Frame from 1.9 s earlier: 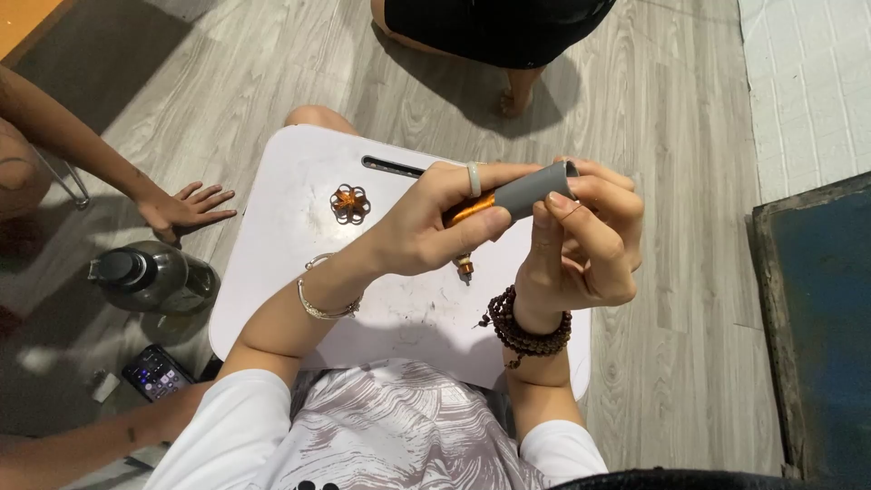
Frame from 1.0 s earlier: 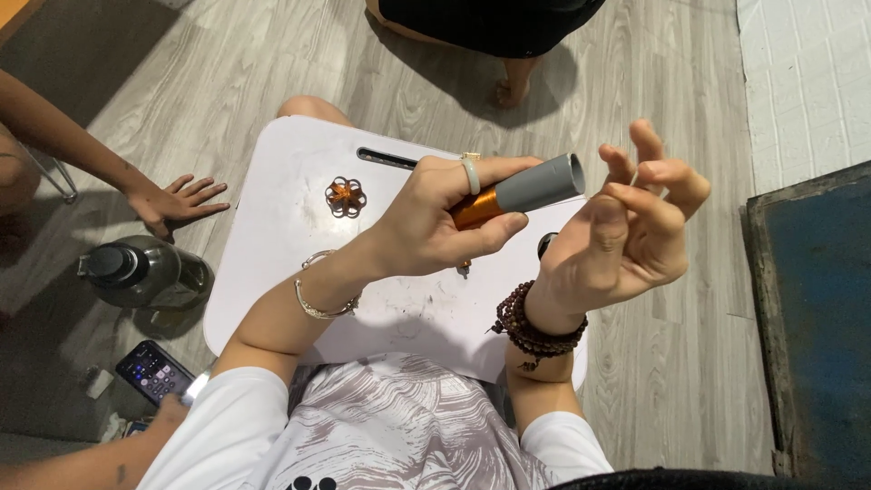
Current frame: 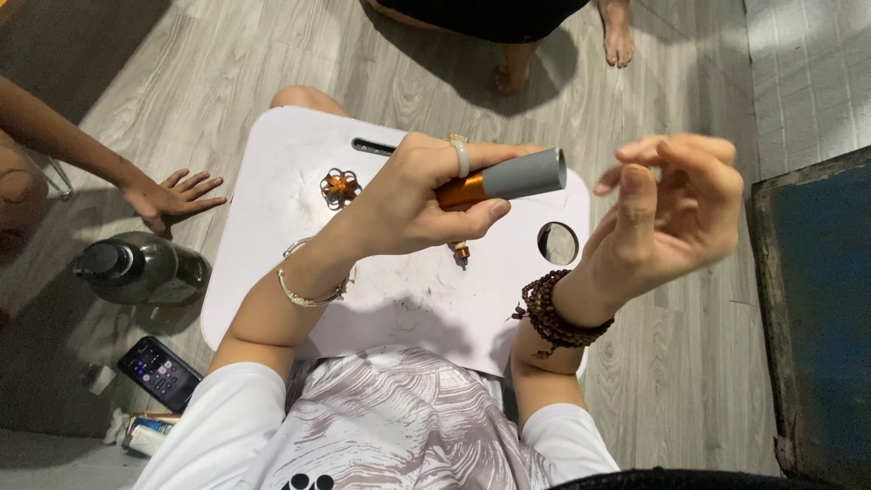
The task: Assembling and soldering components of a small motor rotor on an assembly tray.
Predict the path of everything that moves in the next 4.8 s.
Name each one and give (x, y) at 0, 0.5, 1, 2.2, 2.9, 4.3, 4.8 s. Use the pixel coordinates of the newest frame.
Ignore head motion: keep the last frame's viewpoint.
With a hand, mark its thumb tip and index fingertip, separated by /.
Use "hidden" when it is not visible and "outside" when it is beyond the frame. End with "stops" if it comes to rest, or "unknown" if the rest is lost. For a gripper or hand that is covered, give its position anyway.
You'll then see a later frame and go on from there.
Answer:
grey tube with copper band: (493, 182) (489, 182) (487, 180) (474, 169) (475, 144) (481, 105) (479, 106)
left hand: (506, 208)/(540, 153) (506, 204)/(529, 154) (499, 200)/(521, 155) (480, 191)/(510, 145) (491, 160)/(511, 127) (497, 121)/(499, 83) (495, 123)/(499, 83)
right hand: (644, 158)/(661, 153) (563, 191)/(572, 193) (544, 194)/(567, 189) (531, 175)/(519, 165) (529, 146)/(509, 137) (540, 102)/(519, 121) (575, 105)/(533, 97)

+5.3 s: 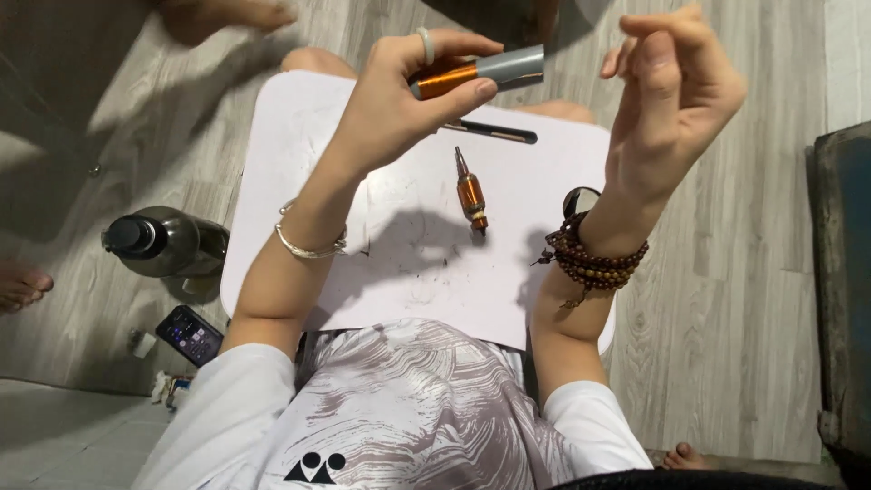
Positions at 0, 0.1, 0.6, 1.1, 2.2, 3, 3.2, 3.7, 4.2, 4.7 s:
grey tube with copper band: (476, 73) (464, 96) (408, 199) (411, 197) hidden (386, 198) (386, 198) hidden hidden hidden
copper-wound motor rotor with shaft: (470, 192) (470, 192) (470, 192) (466, 180) (567, 98) (611, 136) (581, 141) (559, 132) (562, 148) (581, 161)
left hand: (491, 87)/(498, 55) (483, 112)/(485, 84) (407, 208)/(414, 186) (405, 211)/(406, 184) (504, 113)/(483, 19) (568, 197)/(563, 123) (532, 166)/(550, 108) (491, 140)/(509, 108) (482, 132)/(510, 131) (524, 198)/(521, 136)
right hand: (652, 35)/(622, 30) (665, 41)/(639, 31) (502, 118)/(495, 122) (460, 200)/(473, 166) (592, 113)/(553, 1) (668, 157)/(635, 102) (622, 178)/(612, 85) (574, 162)/(570, 79) (552, 179)/(559, 108) (602, 184)/(585, 124)

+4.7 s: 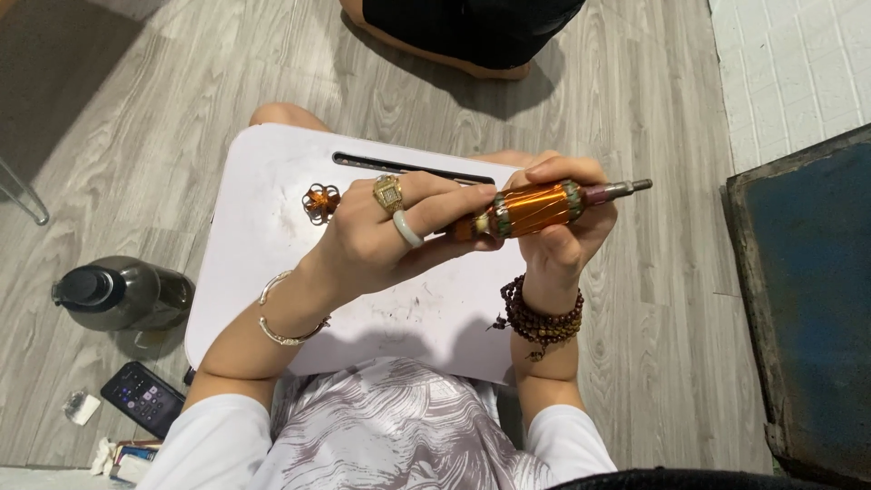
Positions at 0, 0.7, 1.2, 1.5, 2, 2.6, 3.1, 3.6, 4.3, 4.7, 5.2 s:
copper-wound motor rotor with shaft: (536, 208) (524, 196) (490, 213) (486, 208) (487, 206) (477, 218) (497, 201) (498, 209) (528, 201) (518, 188) (493, 202)
left hand: (491, 240)/(486, 189) (477, 215)/(481, 185) (464, 207)/(448, 205) (448, 197)/(443, 200) (477, 210)/(457, 190) (463, 215)/(449, 208) (467, 217)/(454, 193) (474, 213)/(462, 199) (467, 211)/(465, 174) (488, 215)/(487, 194) (468, 204)/(455, 195)
right hand: (554, 227)/(537, 178) (519, 224)/(530, 165) (488, 217)/(498, 185) (489, 211)/(491, 181) (490, 208)/(494, 181) (460, 231)/(473, 191) (503, 217)/(508, 173) (500, 218)/(497, 179) (535, 226)/(538, 171) (518, 209)/(537, 160) (485, 212)/(510, 174)

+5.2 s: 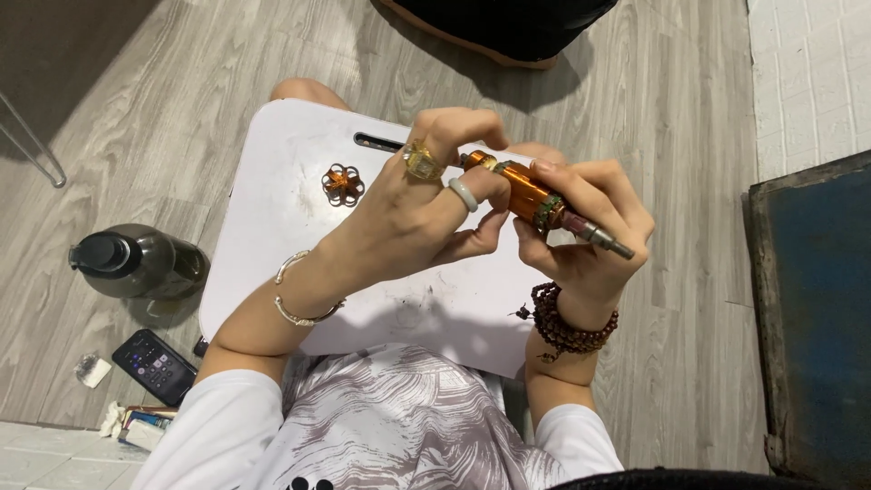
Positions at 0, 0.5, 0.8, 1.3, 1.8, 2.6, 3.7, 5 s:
copper-wound motor rotor with shaft: (528, 195) (534, 184) (551, 197) (531, 205) (544, 192) (534, 168) (536, 158) (515, 160)
left hand: (502, 194)/(490, 185) (512, 196)/(492, 178) (508, 202)/(494, 191) (500, 205)/(493, 201) (520, 221)/(509, 190) (521, 206)/(505, 195) (526, 189)/(546, 143) (510, 197)/(541, 108)
right hand: (517, 204)/(548, 166) (526, 197)/(548, 155) (549, 221)/(570, 166) (527, 251)/(553, 180) (544, 211)/(566, 163) (533, 184)/(559, 146) (507, 184)/(569, 143) (549, 173)/(538, 163)

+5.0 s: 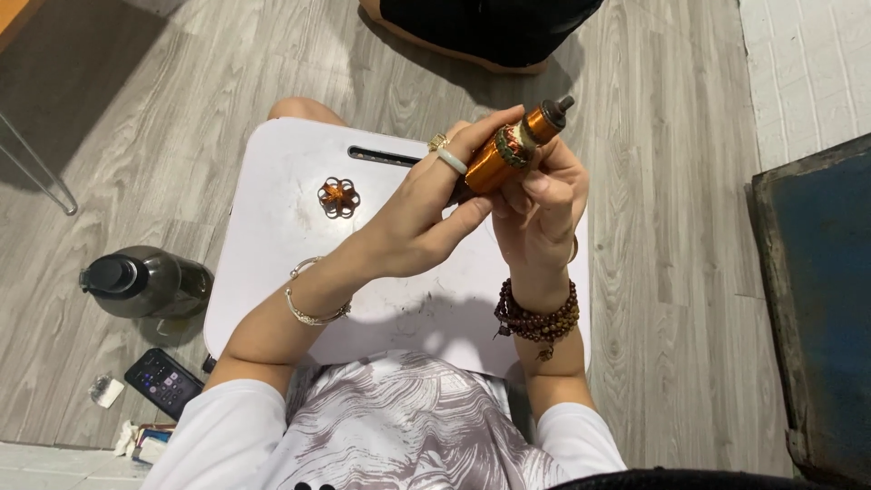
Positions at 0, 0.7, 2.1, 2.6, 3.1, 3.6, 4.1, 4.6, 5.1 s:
copper-wound motor rotor with shaft: (494, 162) (494, 154) (440, 132) (462, 147) (458, 160) (423, 155) (331, 155) (453, 156) (468, 157)
left hand: (491, 197)/(514, 110) (491, 172)/(507, 108) (441, 157)/(452, 82) (455, 174)/(475, 99) (447, 184)/(471, 108) (420, 180)/(432, 96) (270, 105)/(358, 130) (443, 187)/(479, 102) (455, 184)/(475, 113)
right hand: (528, 172)/(518, 164) (520, 159)/(525, 170) (472, 196)/(476, 185) (469, 175)/(482, 168) (467, 176)/(474, 194) (439, 153)/(444, 172) (437, 143)/(443, 162) (491, 195)/(487, 166) (483, 186)/(480, 187)

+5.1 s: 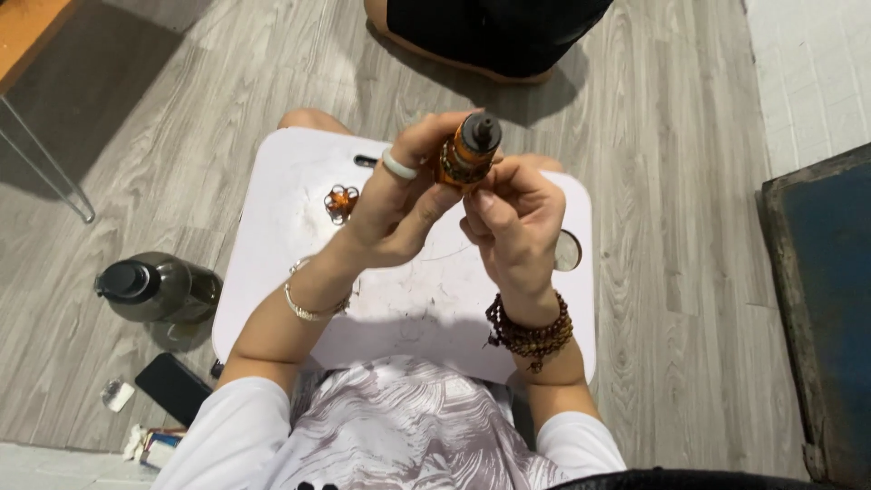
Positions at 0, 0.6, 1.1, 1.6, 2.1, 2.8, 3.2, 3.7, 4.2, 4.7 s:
copper-wound motor rotor with shaft: (463, 163) (395, 135) (314, 103) (405, 123) (475, 171) (481, 182) (481, 166) (443, 123) (446, 141) (427, 127)
left hand: (450, 190)/(469, 120) (381, 162)/(376, 81) (300, 126)/(292, 27) (385, 147)/(399, 61) (468, 191)/(491, 113) (469, 202)/(498, 125) (469, 184)/(492, 112) (436, 137)/(451, 64) (434, 155)/(464, 75) (410, 136)/(427, 65)
right hand: (479, 192)/(478, 193) (440, 179)/(442, 189) (424, 170)/(429, 182) (489, 166)/(489, 161) (500, 187)/(507, 186) (505, 193)/(512, 199) (511, 199)/(513, 200) (510, 179)/(516, 196) (498, 221)/(491, 219) (547, 257)/(507, 261)

